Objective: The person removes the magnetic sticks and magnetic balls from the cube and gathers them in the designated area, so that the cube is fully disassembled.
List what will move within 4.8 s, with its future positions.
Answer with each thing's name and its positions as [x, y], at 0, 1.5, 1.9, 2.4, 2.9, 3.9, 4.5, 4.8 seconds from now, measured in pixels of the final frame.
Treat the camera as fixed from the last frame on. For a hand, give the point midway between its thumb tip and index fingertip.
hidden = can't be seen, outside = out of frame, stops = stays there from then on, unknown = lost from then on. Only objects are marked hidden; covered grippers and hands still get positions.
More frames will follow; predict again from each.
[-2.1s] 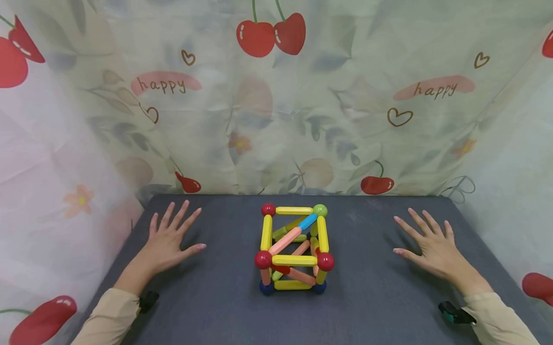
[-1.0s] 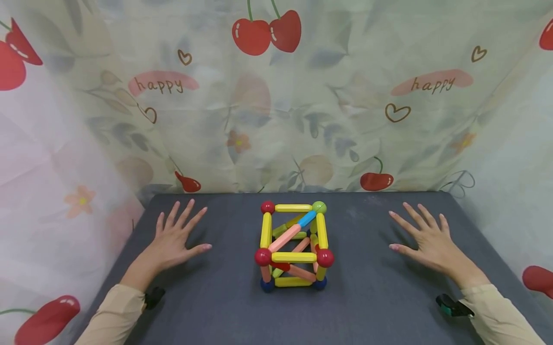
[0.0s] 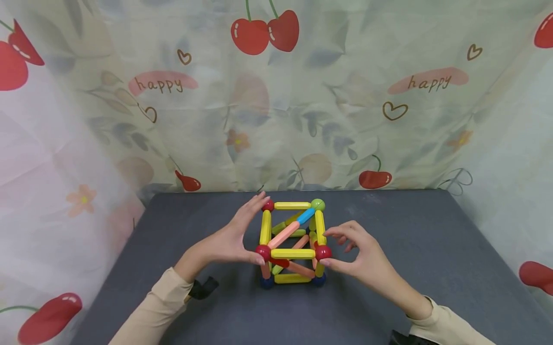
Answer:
red magnetic ball: [323, 253] [323, 253] [324, 254] [324, 254] [329, 252] [334, 247] [345, 238] [351, 228]
short red magnetic stick: [316, 245] hidden hidden hidden hidden [324, 245] [334, 242] [342, 235]
left hand: [267, 225] [272, 251] stops
right hand: [322, 244] [313, 250] [314, 251] [313, 252] [318, 249] [324, 241] [334, 234] [341, 225]

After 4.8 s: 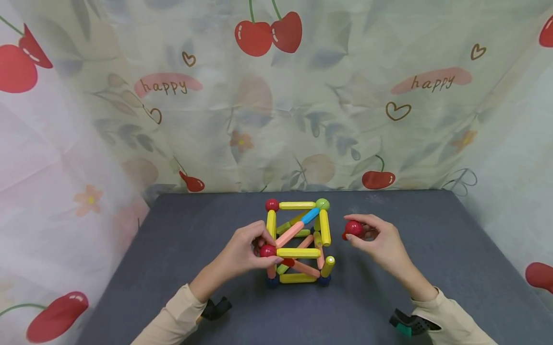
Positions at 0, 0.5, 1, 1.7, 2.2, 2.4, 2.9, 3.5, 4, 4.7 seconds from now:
red magnetic ball: [354, 228] [364, 211] [365, 206] stops
short red magnetic stick: [346, 236] [357, 225] [367, 222] [367, 214] [366, 216] [367, 215] [368, 215] [370, 216] [369, 224] [368, 244]
right hand: [344, 225] [357, 208] [359, 202] [357, 197] [355, 198] [357, 200] [358, 198] [363, 200] [361, 210] [359, 229]

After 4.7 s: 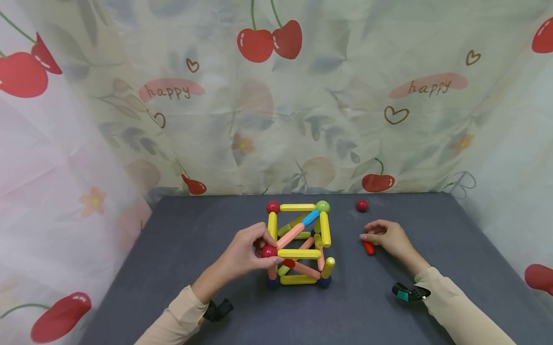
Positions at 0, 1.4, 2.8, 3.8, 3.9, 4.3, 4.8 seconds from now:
long yellow magnetic stick: [299, 254] [299, 254] [299, 254] [299, 253] [298, 254] [300, 254] [318, 249]
right hand: [359, 231] [363, 239] [284, 251] [282, 250] [282, 250] [283, 252] [306, 241]

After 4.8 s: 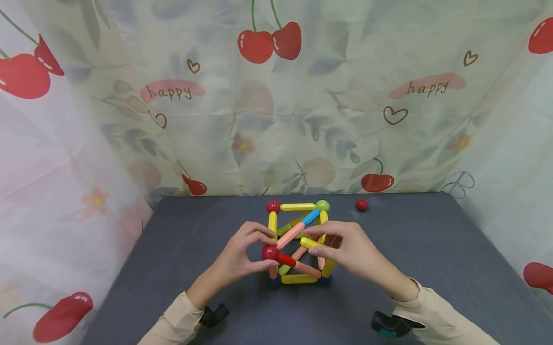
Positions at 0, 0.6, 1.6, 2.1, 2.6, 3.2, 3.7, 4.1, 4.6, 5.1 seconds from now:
long yellow magnetic stick: [318, 247] [379, 261] [387, 290] [385, 298] stops
right hand: [306, 240] [364, 242] [375, 272] [372, 280] [372, 282] [373, 277] [343, 233] [324, 224] stops

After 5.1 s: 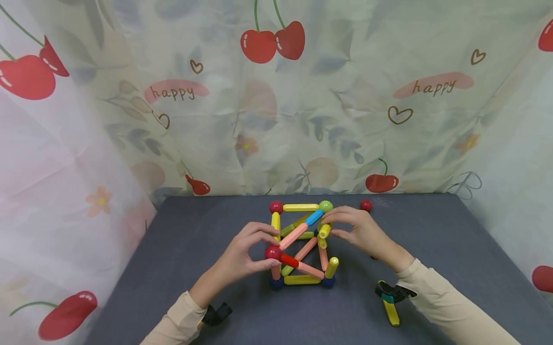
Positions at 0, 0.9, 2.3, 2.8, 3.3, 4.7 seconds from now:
long yellow magnetic stick: [332, 267] [332, 267] [332, 267] [332, 267] [331, 267] [345, 259]
right hand: [325, 228] [326, 224] [325, 229] [330, 233] [333, 254] [339, 252]

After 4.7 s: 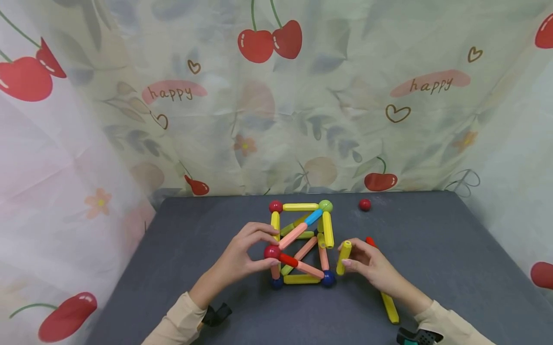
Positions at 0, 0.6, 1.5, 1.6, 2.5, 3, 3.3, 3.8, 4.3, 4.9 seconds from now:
long yellow magnetic stick: [344, 258] [388, 274] [396, 300] stops
long yellow magnetic stick: [328, 230] [328, 230] [328, 230] [328, 230] [328, 230] [328, 231] [328, 231] [333, 227] [329, 230] [339, 226]
right hand: [338, 251] [378, 258] [385, 283] [385, 284] [333, 226] [325, 226] [325, 226] [327, 223] [327, 230] [336, 225]

